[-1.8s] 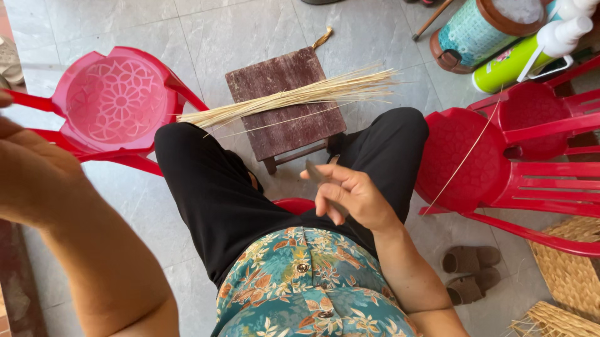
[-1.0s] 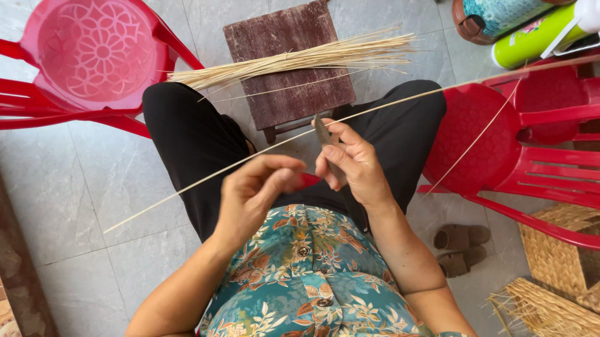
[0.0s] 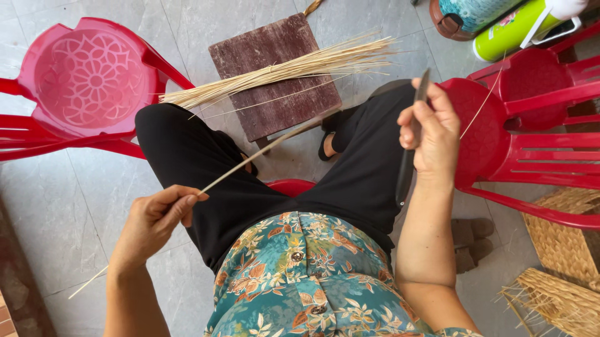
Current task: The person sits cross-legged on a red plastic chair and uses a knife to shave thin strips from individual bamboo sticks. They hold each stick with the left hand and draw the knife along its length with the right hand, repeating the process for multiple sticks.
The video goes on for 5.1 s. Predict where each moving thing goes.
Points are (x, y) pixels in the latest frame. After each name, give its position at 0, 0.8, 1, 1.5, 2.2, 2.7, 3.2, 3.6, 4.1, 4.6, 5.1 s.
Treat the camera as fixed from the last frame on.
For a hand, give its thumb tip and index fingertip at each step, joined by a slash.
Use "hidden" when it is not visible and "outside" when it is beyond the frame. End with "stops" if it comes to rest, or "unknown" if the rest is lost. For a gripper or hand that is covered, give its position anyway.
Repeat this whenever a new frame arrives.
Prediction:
black-handled knife: (412, 139) (361, 156) (387, 148) (369, 161) (378, 155) (357, 172) (353, 151) (409, 141) (327, 171) (406, 147) (346, 200)
thin bamboo stick: (208, 188) (270, 161) (254, 170) (260, 164) (240, 177) (234, 182) (266, 169) (213, 194) (285, 162) (200, 196) (314, 191)
left hand: (193, 195)/(201, 196) (215, 195)/(224, 196) (198, 201)/(207, 200) (207, 196)/(216, 198) (212, 198)/(214, 189) (221, 192)/(232, 193) (222, 201)/(233, 203) (193, 204)/(204, 205) (240, 192)/(247, 195) (186, 203)/(195, 201) (263, 205)/(268, 193)
right hand: (419, 100)/(418, 80) (352, 126)/(344, 108) (385, 116)/(379, 98) (364, 147)/(354, 116) (375, 121)/(367, 104) (347, 159)/(334, 130) (344, 130)/(337, 111) (411, 105)/(411, 87) (319, 153)/(309, 133) (410, 112)/(407, 98) (312, 196)/(317, 182)

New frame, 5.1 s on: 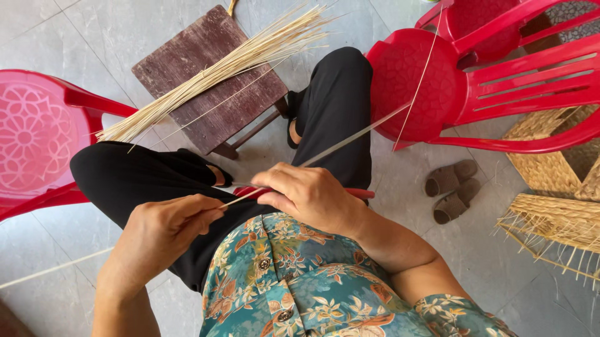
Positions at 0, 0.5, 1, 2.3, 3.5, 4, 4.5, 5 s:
black-handled knife: (295, 189) (428, 132) (431, 138) (359, 116) (328, 124) (358, 111) (284, 179) (328, 143)
thin bamboo stick: (230, 203) (426, 62) (468, 42) (429, 72) stops
thin bamboo stick: (225, 100) (225, 100) (225, 100) (141, 94) (246, 150) (228, 172) (271, 132) (250, 159)
left hand: (214, 219)/(216, 204) (143, 131)/(140, 123) (189, 105)/(185, 98) (142, 109)/(135, 105) (191, 216)/(192, 211) (195, 216)/(197, 209) (231, 194)/(233, 188) (224, 202)/(224, 196)
right hand: (259, 196)/(259, 181) (421, 99)/(420, 103) (436, 105)/(436, 109) (350, 87)/(338, 79) (310, 91)/(302, 73) (351, 70)/(347, 47) (267, 169)/(253, 150) (310, 113)/(300, 96)

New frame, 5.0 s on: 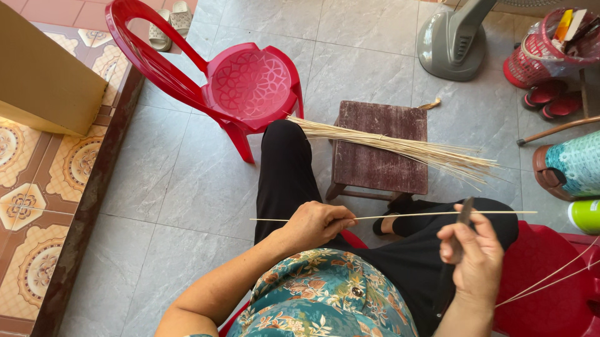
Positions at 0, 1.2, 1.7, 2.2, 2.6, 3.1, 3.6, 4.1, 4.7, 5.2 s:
black-handled knife: (454, 255) (429, 236) (497, 258) (453, 248) (452, 243) (478, 247) (443, 246) (430, 234) (462, 251) (422, 253)
thin bamboo stick: (394, 215) (398, 211) (365, 210) (377, 208) (376, 211) (373, 213) (377, 209) (372, 217) (351, 191) (343, 185)
left hand: (353, 225)/(353, 221) (352, 224)/(354, 224) (335, 217)/(338, 221) (338, 218)/(341, 222) (337, 219)/(340, 224) (335, 219)/(338, 225) (336, 218)/(339, 226) (343, 225)/(345, 231) (329, 206)/(337, 210) (324, 203)/(330, 208)
right hand: (461, 225)/(460, 208) (428, 218)/(421, 203) (515, 230)/(521, 211) (455, 226)/(475, 198) (456, 219)/(472, 201) (495, 223)/(513, 211) (444, 224)/(466, 195) (431, 216)/(428, 200) (478, 221)/(476, 207) (432, 220)/(426, 210)

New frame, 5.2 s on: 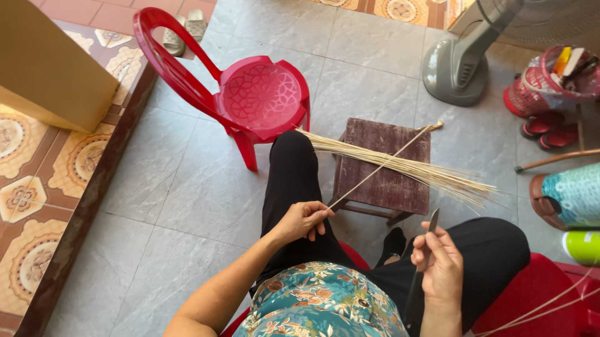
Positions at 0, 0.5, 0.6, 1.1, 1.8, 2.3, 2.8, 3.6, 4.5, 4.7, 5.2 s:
black-handled knife: (421, 267) (408, 267) (401, 263) (402, 267) (392, 261) (403, 262) (465, 270) (391, 263) (397, 248) (414, 244) (486, 272)
thin bamboo stick: (347, 194) (340, 196) (340, 196) (347, 204) (386, 231) (391, 231) (382, 234) (407, 234) (380, 216) (378, 219) (357, 211)
left hand: (326, 211)/(332, 216) (324, 211)/(330, 216) (325, 211)/(330, 216) (341, 210)/(346, 215) (371, 239)/(371, 240) (370, 240)/(370, 239) (356, 238)/(356, 234) (367, 240)/(366, 235) (349, 223)/(351, 225) (347, 224)/(349, 226) (337, 218)/(339, 219)
right hand: (432, 234)/(426, 225) (406, 237)/(399, 223) (397, 240)/(389, 225) (399, 241)/(390, 228) (388, 248)/(380, 230) (399, 245)/(394, 226) (470, 246)/(469, 228) (389, 253)/(385, 228) (397, 245)/(398, 215) (412, 235)/(412, 213) (488, 253)/(496, 227)

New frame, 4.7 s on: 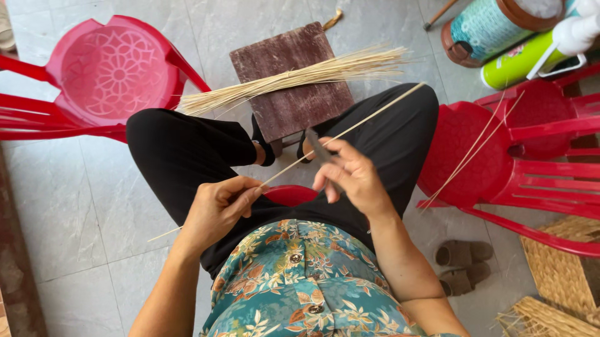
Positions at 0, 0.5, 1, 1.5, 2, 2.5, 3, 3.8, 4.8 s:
black-handled knife: (333, 173) (405, 166) (360, 168) (376, 171) (385, 168) (337, 187) (337, 178) (334, 179) (356, 169)
thin bamboo stick: (289, 168) (266, 169) (294, 173) (271, 164) (276, 173) (125, 123) (313, 141) (317, 153) (314, 164)
left hand: (258, 190)/(265, 189) (247, 187)/(253, 187) (269, 191)/(273, 190) (247, 184)/(253, 185) (248, 188)/(255, 188) (168, 124)/(160, 114) (292, 163)/(299, 156) (279, 181)/(283, 180) (279, 191)/(283, 184)
right hand: (327, 166)/(320, 143) (400, 148)/(401, 117) (351, 159)/(345, 140) (370, 156)/(367, 127) (382, 145)/(378, 124) (333, 183)/(320, 161) (327, 161)/(322, 135) (327, 167)/(320, 146) (350, 160)/(343, 142)

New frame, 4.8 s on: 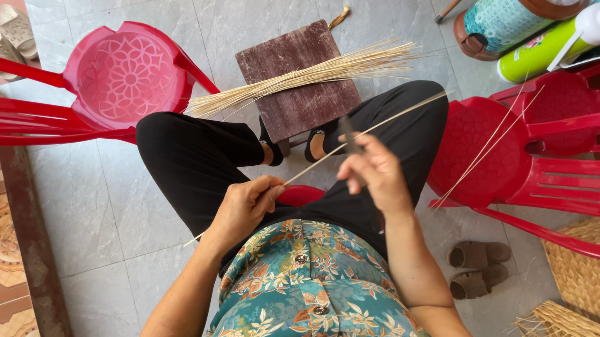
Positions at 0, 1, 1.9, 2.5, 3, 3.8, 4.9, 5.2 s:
black-handled knife: (360, 167) (339, 179) (418, 169) (341, 187) (391, 179) (338, 178) (356, 173) (421, 173)
thin bamboo stick: (317, 163) (328, 157) (269, 171) (353, 156) (331, 174) (342, 148) (333, 160) (265, 147)
left hand: (282, 190)/(286, 184) (286, 189)/(289, 191) (257, 187)/(265, 188) (290, 196)/(294, 197) (282, 204)/(287, 203) (284, 192)/(290, 193) (285, 191)/(291, 193) (246, 181)/(258, 179)
right hand: (353, 158)/(346, 139) (332, 175)/(323, 154) (414, 148)/(413, 122) (333, 185)/(325, 165) (387, 158)/(384, 143) (333, 173)/(328, 152) (352, 168)/(346, 149) (419, 151)/(414, 136)

